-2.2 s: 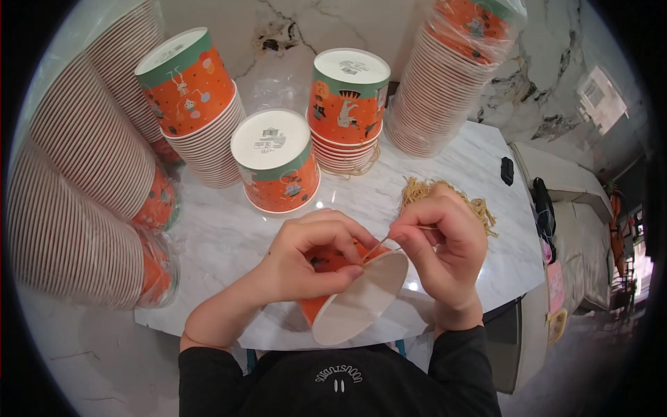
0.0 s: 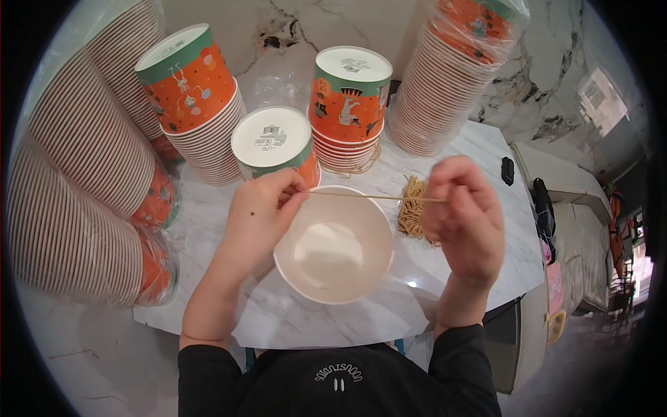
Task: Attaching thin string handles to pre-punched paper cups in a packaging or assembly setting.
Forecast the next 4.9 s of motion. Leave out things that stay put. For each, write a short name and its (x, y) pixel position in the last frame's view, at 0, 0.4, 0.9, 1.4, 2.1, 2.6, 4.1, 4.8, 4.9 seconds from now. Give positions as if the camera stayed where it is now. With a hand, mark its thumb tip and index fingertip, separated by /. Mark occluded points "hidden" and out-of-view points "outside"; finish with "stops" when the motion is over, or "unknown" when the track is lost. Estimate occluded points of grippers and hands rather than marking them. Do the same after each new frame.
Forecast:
orange paper cup: (333, 245) (324, 235) (324, 235) (324, 235) (324, 235) (318, 226) (322, 254) stops
thin tan string: (367, 196) (347, 237) (378, 174) (344, 236) (344, 237) (344, 211) (332, 190) (341, 225) (352, 213)
left hand: (309, 198)/(306, 191) (375, 294)/(368, 254) (332, 254)/(340, 254) (335, 243)/(341, 232) (329, 235)/(332, 215) (339, 287)/(353, 260) (324, 257)/(340, 231) (331, 240)/(333, 239) (331, 242)/(329, 239)
right hand: (455, 190)/(427, 171) (429, 222)/(387, 218) (440, 177)/(422, 170) (349, 235)/(327, 210) (345, 248)/(341, 238) (402, 212)/(404, 201) (363, 249)/(362, 234) (357, 250)/(354, 239) (366, 249)/(360, 239)

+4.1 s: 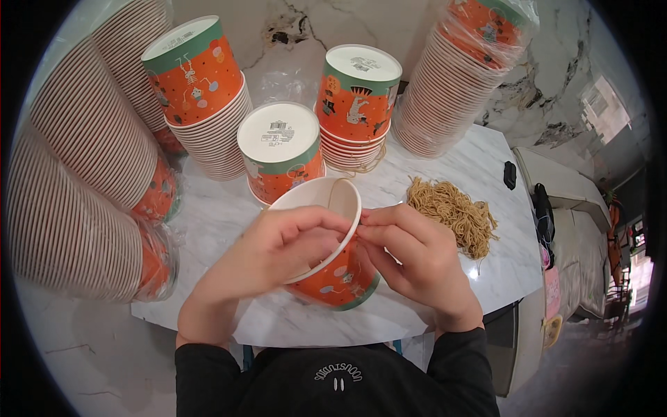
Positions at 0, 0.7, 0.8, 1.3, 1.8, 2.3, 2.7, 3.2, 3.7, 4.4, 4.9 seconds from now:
orange paper cup: (328, 252) (322, 254) (324, 255) (333, 258) (318, 272) (330, 298) (337, 293) (337, 287) (337, 288) (338, 288) (329, 289)
thin tan string: (339, 188) (346, 223) (358, 212) (353, 224) (348, 238) (299, 304) (312, 293) (314, 280) (310, 281) (298, 278) (303, 287)
left hand: (329, 255)/(346, 230) (336, 238)/(338, 237) (336, 240)/(334, 237) (342, 231)/(341, 221) (345, 243)/(352, 217) (328, 250)/(329, 231) (328, 232)/(327, 229) (319, 220)/(320, 211) (326, 227)/(320, 220) (320, 220)/(321, 218) (326, 215)/(320, 213)
right hand: (369, 248)/(368, 233) (362, 249)/(360, 238) (371, 248)/(366, 238) (384, 243)/(371, 222) (368, 245)/(355, 233) (352, 260)/(341, 253) (349, 238)/(346, 231) (338, 216)/(340, 212) (342, 213)/(339, 207) (331, 245)/(335, 232) (328, 233)/(338, 224)

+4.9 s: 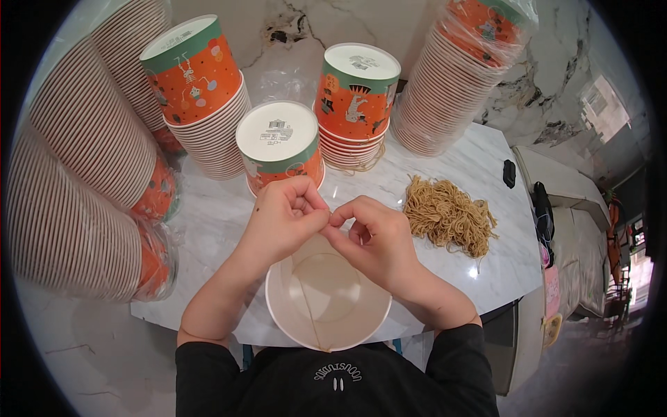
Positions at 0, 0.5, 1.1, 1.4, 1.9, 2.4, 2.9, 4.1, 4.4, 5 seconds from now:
thin tan string: (302, 286) (308, 276) (328, 276) (323, 275) (318, 274) (309, 278) (318, 277) (316, 272) stops
left hand: (325, 213)/(319, 211) (325, 212)/(325, 206) (328, 222)/(320, 216) (330, 219)/(319, 212) (328, 219)/(322, 209) (314, 232)/(312, 222) (322, 231)/(318, 226) (315, 225)/(308, 220) (320, 227)/(315, 213) (314, 216)/(315, 207)
right hand: (327, 232)/(337, 223) (333, 229)/(339, 222) (332, 223)/(337, 221) (333, 214)/(338, 209) (333, 217)/(332, 218) (336, 219)/(329, 225) (333, 217)/(327, 222) (333, 225)/(332, 215) (330, 227)/(331, 217) (333, 229)/(334, 221)

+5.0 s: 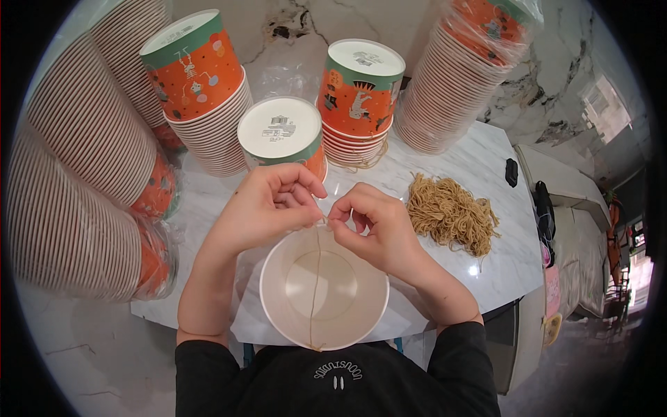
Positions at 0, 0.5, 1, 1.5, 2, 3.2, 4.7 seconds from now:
orange paper cup: (324, 287) (323, 287) (323, 288) (319, 296) (322, 295) (319, 285) (439, 5)
thin tan string: (318, 271) (311, 271) (312, 271) (309, 281) (305, 273) (312, 274) (377, 54)
left hand: (317, 214)/(318, 205) (306, 209)/(313, 203) (311, 203)/(315, 190) (311, 211)/(316, 204) (298, 205)/(304, 193) (338, 230)/(329, 212) (336, 316)/(353, 265)
right hand: (336, 227)/(337, 219) (335, 231)/(335, 220) (331, 226)/(336, 213) (322, 235)/(325, 228) (329, 234)/(335, 230) (334, 229)/(333, 216) (486, 80)/(498, 89)

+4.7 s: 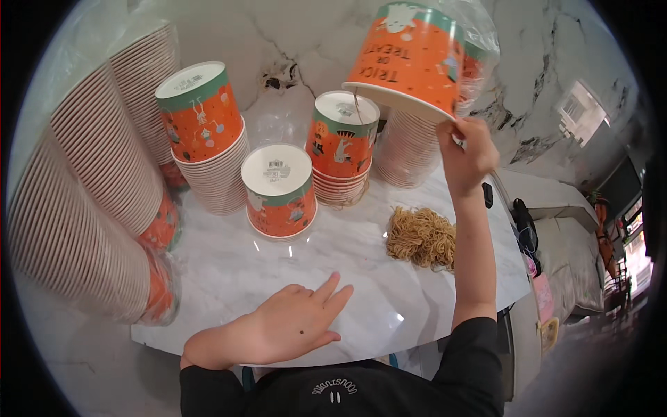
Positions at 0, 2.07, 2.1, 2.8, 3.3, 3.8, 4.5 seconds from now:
orange paper cup: (406, 60) (348, 88) (345, 87) (374, 46) (358, 91) (343, 131) (343, 131)
short stack of orange paper cups: (282, 235) (282, 235) (282, 235) (282, 235) (282, 235) (282, 235) (281, 251)
left hand: (334, 332)/(345, 286) (338, 346)/(350, 302) (339, 346)/(350, 302) (340, 342)/(350, 299) (341, 345)/(352, 302) (297, 226)/(298, 198) (248, 189)/(241, 188)
right hand: (448, 119)/(457, 126) (385, 109)/(390, 110) (386, 103)/(389, 108) (375, 79)/(424, 37) (367, 117)/(395, 86) (356, 156)/(389, 125) (280, 263)/(318, 186)

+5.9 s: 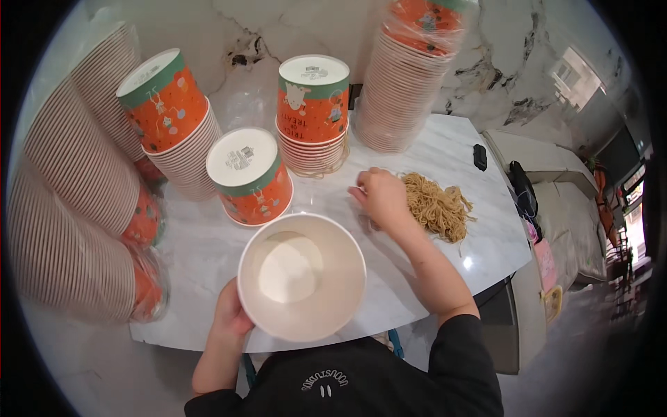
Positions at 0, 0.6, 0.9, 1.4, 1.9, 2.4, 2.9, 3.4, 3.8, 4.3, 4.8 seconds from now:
orange paper cup: (301, 276) (294, 247) (270, 251) (270, 244) (270, 244) (270, 244) (270, 244) (270, 244) (270, 244) (270, 243) (315, 258)
thin tan string: hidden (354, 178) (300, 266) (340, 296) (321, 335) (330, 334) (345, 286) (344, 289) (341, 294) (348, 295) (350, 303)
left hand: (248, 270)/(268, 262) (244, 265)/(247, 257) (236, 295)/(227, 288) (315, 334)/(329, 319) (320, 345)/(316, 342) (327, 345)/(308, 346) (315, 273)/(311, 270) (309, 265)/(306, 262) (309, 265)/(307, 267) (324, 285)/(320, 237) (307, 262)/(313, 208)
right hand: (351, 195)/(359, 189) (364, 182)/(362, 179) (334, 259)/(314, 250) (359, 289)/(351, 283) (317, 356)/(284, 318) (348, 339)/(336, 330) (330, 267)/(323, 256) (328, 260)/(322, 251) (327, 265)/(320, 256) (341, 259)/(338, 252) (337, 236)/(333, 228)

